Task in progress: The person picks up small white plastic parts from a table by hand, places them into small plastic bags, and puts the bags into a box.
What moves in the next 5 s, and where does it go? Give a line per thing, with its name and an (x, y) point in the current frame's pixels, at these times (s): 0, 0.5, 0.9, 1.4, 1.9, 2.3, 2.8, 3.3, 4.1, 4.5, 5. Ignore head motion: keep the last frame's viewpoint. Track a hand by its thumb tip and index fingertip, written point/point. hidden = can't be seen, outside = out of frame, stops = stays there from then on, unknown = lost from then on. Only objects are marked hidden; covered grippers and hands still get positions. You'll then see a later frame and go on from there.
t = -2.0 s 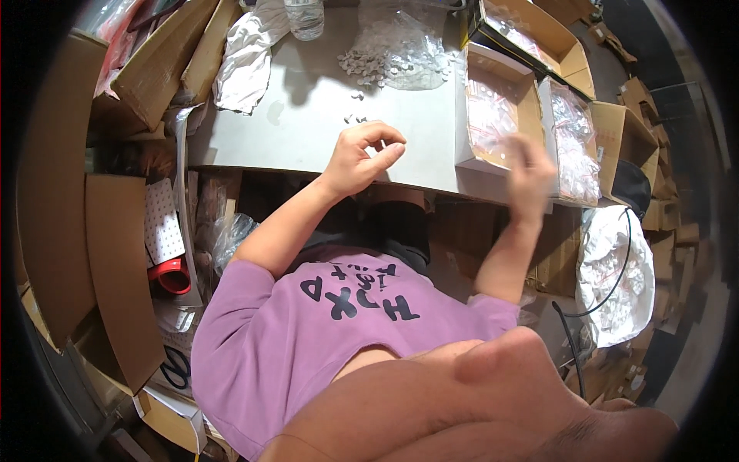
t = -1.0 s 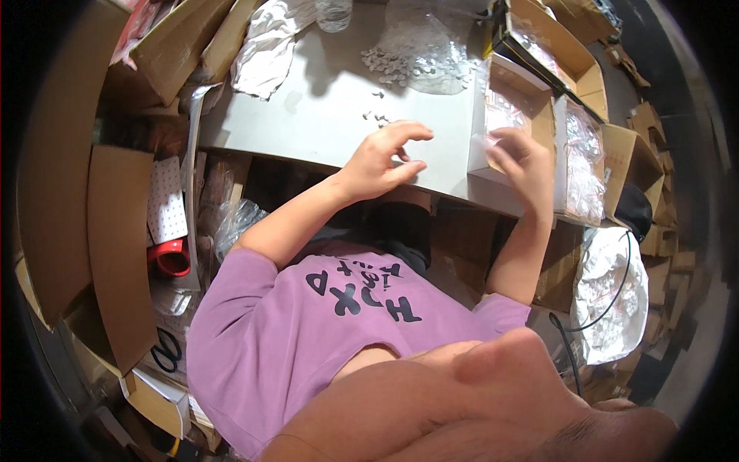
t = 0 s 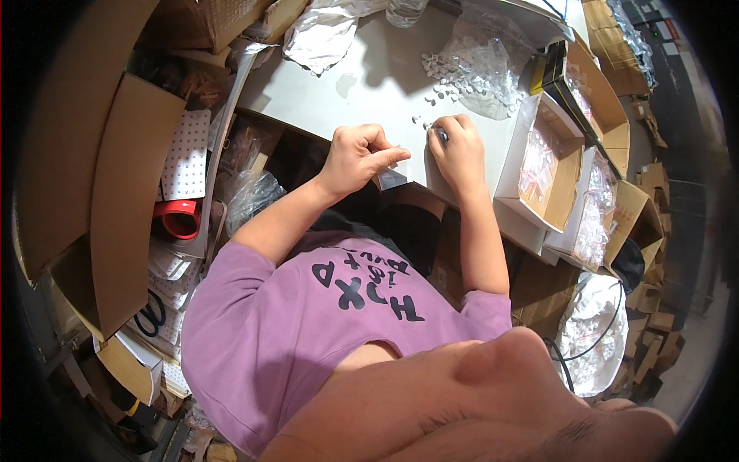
small clear zip bag: (391, 177) (402, 163) (415, 157) (421, 150) (440, 159) (439, 164) (444, 159) (453, 155) (454, 146) (469, 149) (470, 153)
few small white plastic parts: (436, 132) hidden hidden hidden (470, 145) (474, 154) (460, 164) hidden hidden hidden hidden
left hand: (399, 153)/(393, 155) (412, 143)/(410, 144) (418, 134)/(416, 132) (427, 138)/(431, 132) (444, 160)/(450, 145) (440, 169)/(447, 158) (451, 172)/(451, 145) (457, 172)/(467, 133) (460, 164)/(467, 123) (460, 164)/(466, 134) (464, 158)/(465, 149)
right hand: (433, 133)/(437, 127) (448, 145)/(443, 130) (445, 149)/(443, 138) (458, 146)/(455, 134) (467, 144)/(464, 133) (470, 154)/(467, 141) (465, 171)/(460, 158) (470, 162)/(462, 151) (462, 161)/(464, 151) (476, 154)/(480, 148) (474, 161)/(476, 155)

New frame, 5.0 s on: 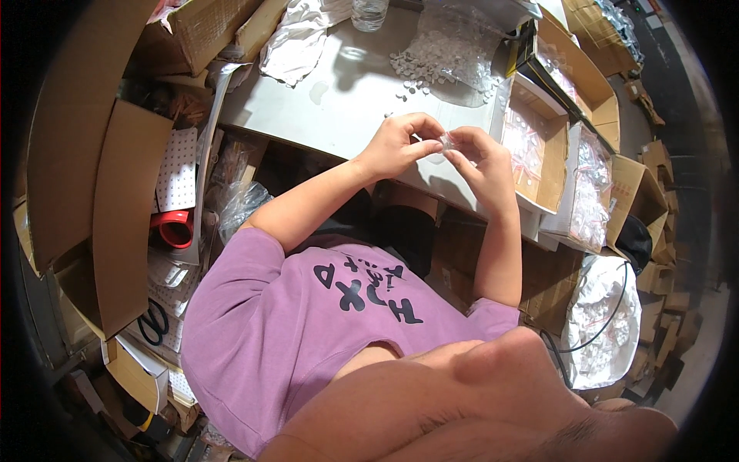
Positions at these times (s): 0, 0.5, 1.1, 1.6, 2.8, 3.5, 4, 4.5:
small clear zip bag: (447, 142) (444, 154) (479, 162) hidden hidden hidden hidden hidden
small clear zip bag: hidden hidden hidden hidden (432, 161) (379, 147) (380, 143) (377, 141)
left hand: (441, 148)/(443, 140) (442, 143)/(443, 141) (444, 149)/(440, 144) (432, 154)/(428, 141) (433, 167)/(427, 164) (382, 150)/(380, 151) (361, 133)/(363, 133) (366, 131)/(368, 127)
right hand: (450, 149)/(452, 143) (447, 156)/(450, 147) (495, 161)/(495, 158) (562, 170)/(567, 165) (440, 162)/(444, 140) (397, 102)/(398, 91) (391, 124)/(385, 112) (401, 145)/(400, 138)

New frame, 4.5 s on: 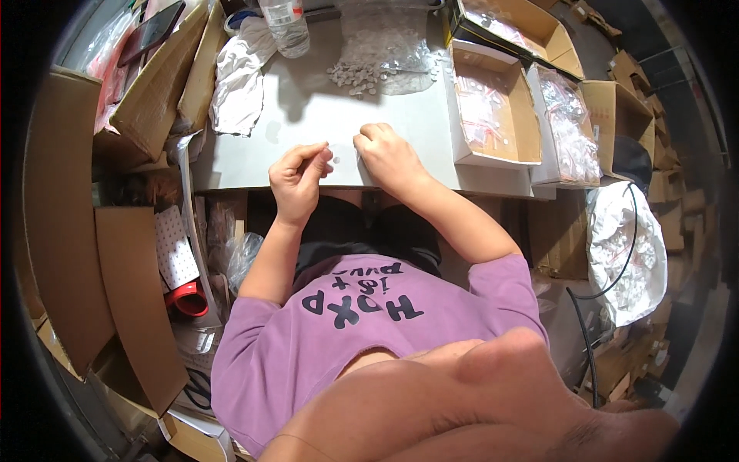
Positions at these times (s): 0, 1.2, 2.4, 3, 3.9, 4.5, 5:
small clear zip bag: (341, 159) (389, 148) (386, 142) (384, 142) (388, 171) (587, 157) hidden
left hand: (326, 154)/(327, 150) (392, 146)/(388, 141) (392, 148)/(390, 132) (388, 148)/(391, 134) (382, 160)/(380, 160) (397, 152)/(395, 142) (394, 160)/(393, 148)
right hand: (367, 153)/(364, 147) (403, 137)/(387, 125) (409, 142)/(393, 130) (406, 150)/(395, 139) (391, 168)/(397, 160) (585, 151)/(592, 156) (535, 148)/(545, 128)

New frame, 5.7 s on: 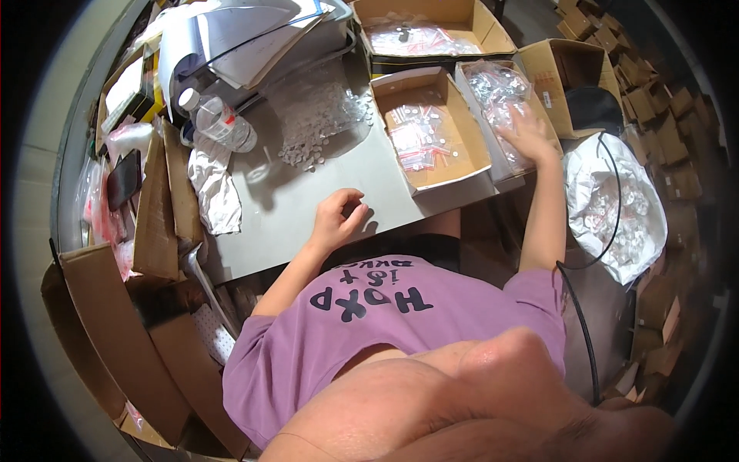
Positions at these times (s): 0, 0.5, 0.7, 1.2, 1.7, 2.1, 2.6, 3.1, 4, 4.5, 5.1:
small clear zip bag: hidden hidden hidden (413, 148) (344, 201) (335, 226) (328, 213) (338, 213) (350, 216) (351, 199) (353, 199)
handful of small white plastic parts: hidden hidden hidden hidden (321, 134) (324, 131) (321, 153) (328, 168) (322, 170) stops
left hand: (364, 207)/(359, 196) (389, 176)/(390, 158) (411, 177)/(414, 163) (403, 146)/(401, 142) (343, 197)/(343, 196) (329, 216)/(332, 216) (326, 210)/(328, 207) (335, 209)/(335, 210) (358, 210)/(351, 203) (359, 202)/(356, 188) (362, 204)/(359, 189)
right hand: (499, 131)/(509, 106) (498, 136)/(488, 113) (498, 132)/(491, 114) (437, 180)/(443, 160) (407, 185)/(406, 166) (340, 142)/(329, 123) (354, 168)/(335, 151) (369, 183)/(365, 158) (374, 182)/(371, 176) (358, 192)/(351, 186) (367, 196)/(354, 191)

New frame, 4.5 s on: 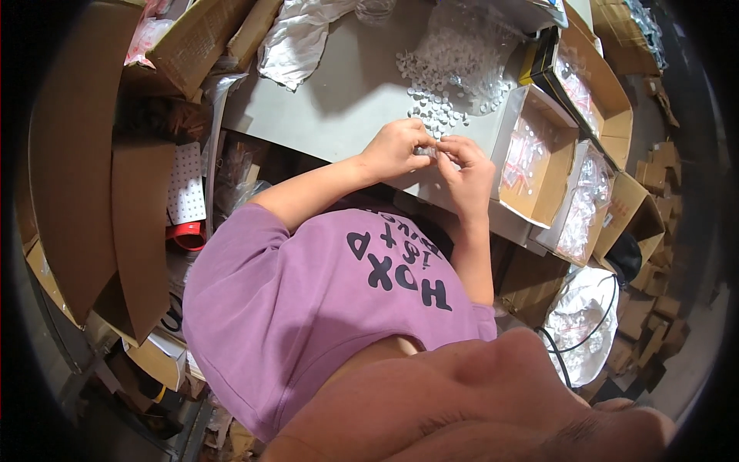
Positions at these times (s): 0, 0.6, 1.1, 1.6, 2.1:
small clear zip bag: (427, 152) (432, 155) (440, 154) (449, 163) (562, 204)
left hand: (429, 159)/(436, 146) (433, 165)/(442, 151) (433, 166)/(450, 139) (444, 159)/(446, 155) (482, 168)/(489, 159)
right hand: (442, 153)/(440, 144) (448, 165)/(443, 152) (447, 164)/(450, 158) (453, 166)/(458, 163) (545, 195)/(544, 191)

